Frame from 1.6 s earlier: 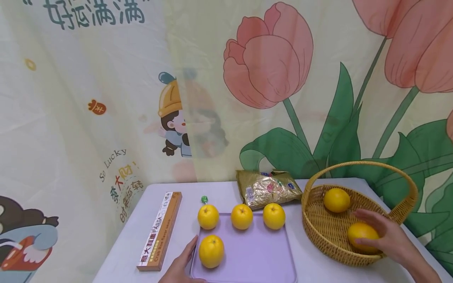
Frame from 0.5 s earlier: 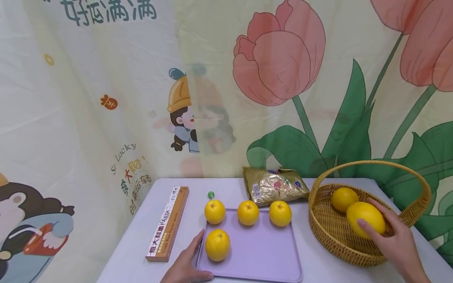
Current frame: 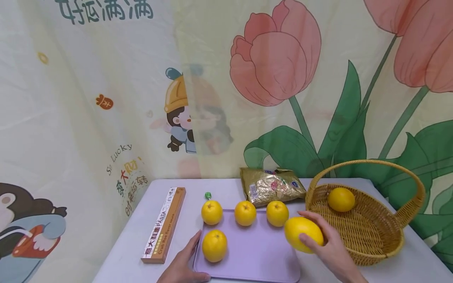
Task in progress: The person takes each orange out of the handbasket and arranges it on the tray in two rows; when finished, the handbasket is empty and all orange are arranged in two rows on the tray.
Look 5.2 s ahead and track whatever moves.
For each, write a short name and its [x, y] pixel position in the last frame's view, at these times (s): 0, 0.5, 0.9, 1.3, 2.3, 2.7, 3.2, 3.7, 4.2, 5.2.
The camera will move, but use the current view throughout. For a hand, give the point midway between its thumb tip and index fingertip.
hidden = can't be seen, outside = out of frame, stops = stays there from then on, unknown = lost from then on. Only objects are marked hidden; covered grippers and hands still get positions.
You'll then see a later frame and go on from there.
orange: [304, 234] [261, 242] [248, 248] [248, 248] stops
right hand: [298, 222] [252, 240] [237, 249] [238, 244] [243, 243] [244, 241] [224, 235] [210, 244] [211, 242] [208, 240]

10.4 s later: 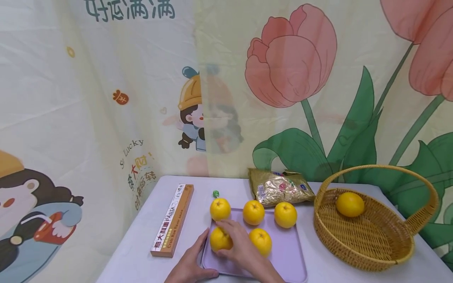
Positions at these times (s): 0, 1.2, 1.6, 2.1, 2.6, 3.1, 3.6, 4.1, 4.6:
orange: [350, 204] [350, 204] [350, 204] [350, 204] [350, 204] [350, 204] [351, 206] [353, 216] [353, 211]
right hand: [214, 240] [215, 240] [217, 237] [254, 217] [338, 197] [354, 191] [351, 198] [349, 211] [349, 209]

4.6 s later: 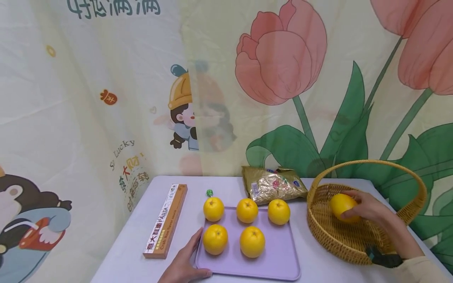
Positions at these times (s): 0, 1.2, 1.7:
orange: [345, 208] [326, 216] [297, 234]
right hand: [341, 205] [326, 214] [295, 233]

